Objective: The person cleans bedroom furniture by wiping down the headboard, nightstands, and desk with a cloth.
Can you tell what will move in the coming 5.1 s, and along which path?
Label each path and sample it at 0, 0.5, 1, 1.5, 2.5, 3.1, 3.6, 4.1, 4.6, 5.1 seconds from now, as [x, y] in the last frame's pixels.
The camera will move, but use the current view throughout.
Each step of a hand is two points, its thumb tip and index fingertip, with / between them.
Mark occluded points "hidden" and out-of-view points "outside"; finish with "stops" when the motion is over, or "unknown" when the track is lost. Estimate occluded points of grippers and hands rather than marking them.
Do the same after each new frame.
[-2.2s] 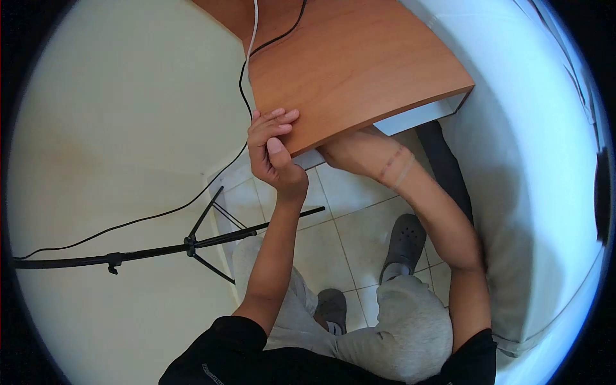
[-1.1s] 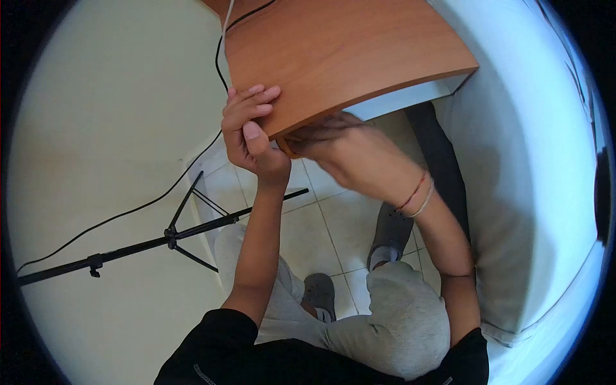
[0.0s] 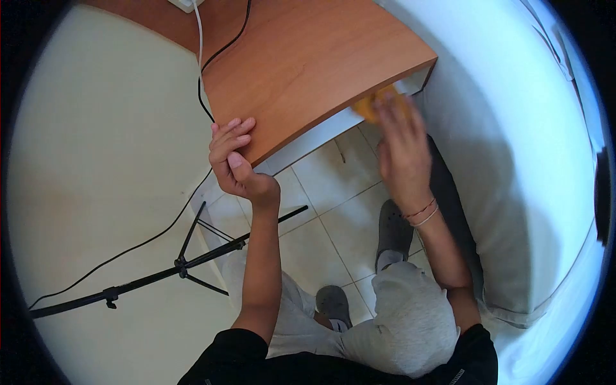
orange cleaning cloth: [375, 104] [371, 107] [369, 109] hidden hidden [249, 218] [176, 156] hidden [137, 25] [192, 58]
left hand: [234, 156]/[243, 138] [235, 156]/[244, 138] [234, 156]/[244, 139] [232, 155]/[245, 145] [234, 154]/[247, 144] [291, 263]/[261, 228] [207, 166]/[168, 131] unknown
right hand: [393, 136]/[384, 101] [387, 148]/[376, 104] [368, 157]/[344, 118] [354, 87]/[356, 71] [292, 131]/[275, 122] [268, 218]/[260, 196] [53, 249]/[61, 162] outside outside outside

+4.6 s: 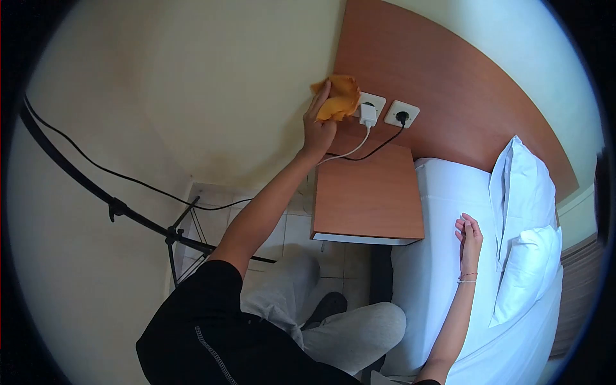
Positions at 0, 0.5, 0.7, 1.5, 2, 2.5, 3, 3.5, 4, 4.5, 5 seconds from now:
orange cleaning cloth: [338, 98] [316, 128] [311, 140] outside [368, 44] [334, 122] [352, 142] [348, 142] [364, 38] [393, 85] [388, 121]
left hand: [333, 104]/[329, 81] [316, 128]/[316, 135] [315, 131]/[322, 139] outside [355, 69]/[377, 37] [311, 130]/[343, 122] [332, 149]/[359, 138] [325, 151]/[351, 132] [355, 61]/[371, 31] [382, 108]/[396, 94] [375, 131]/[374, 123]
right hand: [468, 220]/[463, 214] [468, 220]/[461, 215] [468, 220]/[461, 215] [466, 221]/[459, 218] [466, 222]/[458, 219] [465, 222]/[459, 218] [466, 222]/[459, 219] [465, 224]/[459, 222] [466, 225]/[460, 221] [456, 221]/[450, 217] [458, 219]/[451, 216]

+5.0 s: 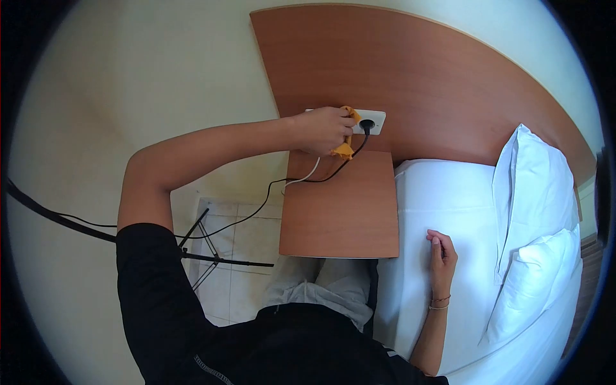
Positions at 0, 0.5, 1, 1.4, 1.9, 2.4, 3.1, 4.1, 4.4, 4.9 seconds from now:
orange cleaning cloth: [347, 133] [351, 119] [359, 114] [362, 167] [464, 87] [288, 9] [519, 59] [357, 32] [356, 46] [342, 118]
left hand: [332, 148]/[333, 138] [344, 149]/[341, 137] [349, 134]/[338, 124] [333, 126]/[354, 141] [309, 222]/[308, 203] [320, 228]/[319, 214] [319, 230]/[321, 222] [315, 230]/[318, 225] stops
right hand: [437, 237]/[430, 233] [435, 236]/[430, 231] [429, 232]/[424, 228] [412, 163]/[371, 155] [453, 102]/[442, 92] [305, 37]/[271, 15] [503, 60]/[510, 56] [365, 66]/[335, 51] [367, 84]/[348, 76] [349, 135]/[347, 132]

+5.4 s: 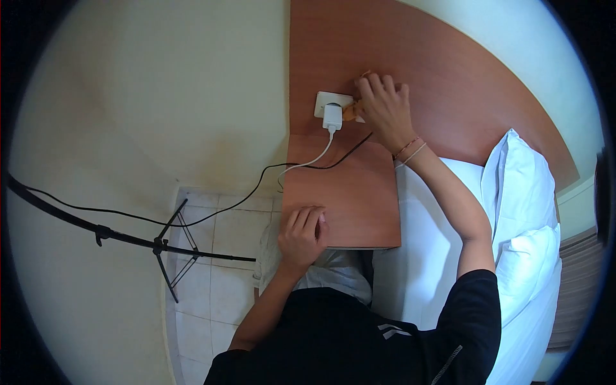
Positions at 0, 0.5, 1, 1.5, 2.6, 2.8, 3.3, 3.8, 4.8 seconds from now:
orange cleaning cloth: [354, 109] [349, 118] [352, 111] [350, 110] [379, 96] [362, 93] [325, 88] [401, 101] [353, 139]
right hand: [362, 102]/[360, 89] [358, 108]/[352, 89] [357, 107]/[352, 88] [357, 105]/[349, 85] [389, 104]/[386, 95] [381, 101]/[375, 92] [341, 96]/[337, 87] [403, 109]/[407, 106] [361, 126]/[356, 129]

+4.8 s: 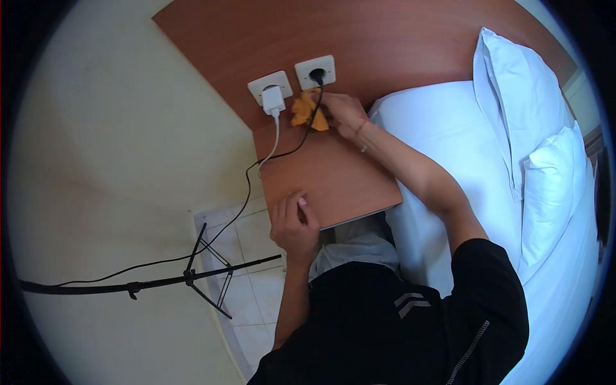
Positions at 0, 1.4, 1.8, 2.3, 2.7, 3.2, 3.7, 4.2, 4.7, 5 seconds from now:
orange cleaning cloth: [309, 110] [366, 98] [415, 75] [468, 55] [474, 63] [416, 72] outside outside outside outside
right hand: [310, 94]/[308, 98] [370, 97]/[372, 98] [372, 103]/[365, 103] [464, 54]/[470, 56] [462, 57]/[464, 64] [409, 55]/[404, 63] outside outside outside outside

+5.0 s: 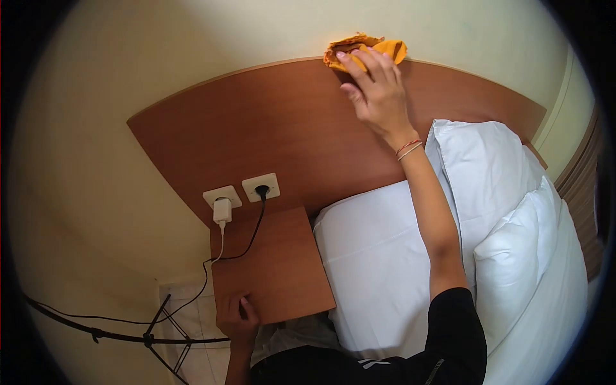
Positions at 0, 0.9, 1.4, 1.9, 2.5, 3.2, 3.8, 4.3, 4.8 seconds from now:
orange cleaning cloth: [366, 53] [387, 123] [325, 162] [373, 169] [411, 175] [269, 87] [268, 115] [265, 122] [258, 111]
right hand: [360, 69]/[364, 54] [324, 143]/[337, 120] [333, 180]/[320, 169] [320, 212]/[315, 207] [410, 169]/[407, 166] [250, 131]/[238, 115] [270, 110]/[268, 88] [264, 131]/[265, 94] [244, 129]/[236, 96]

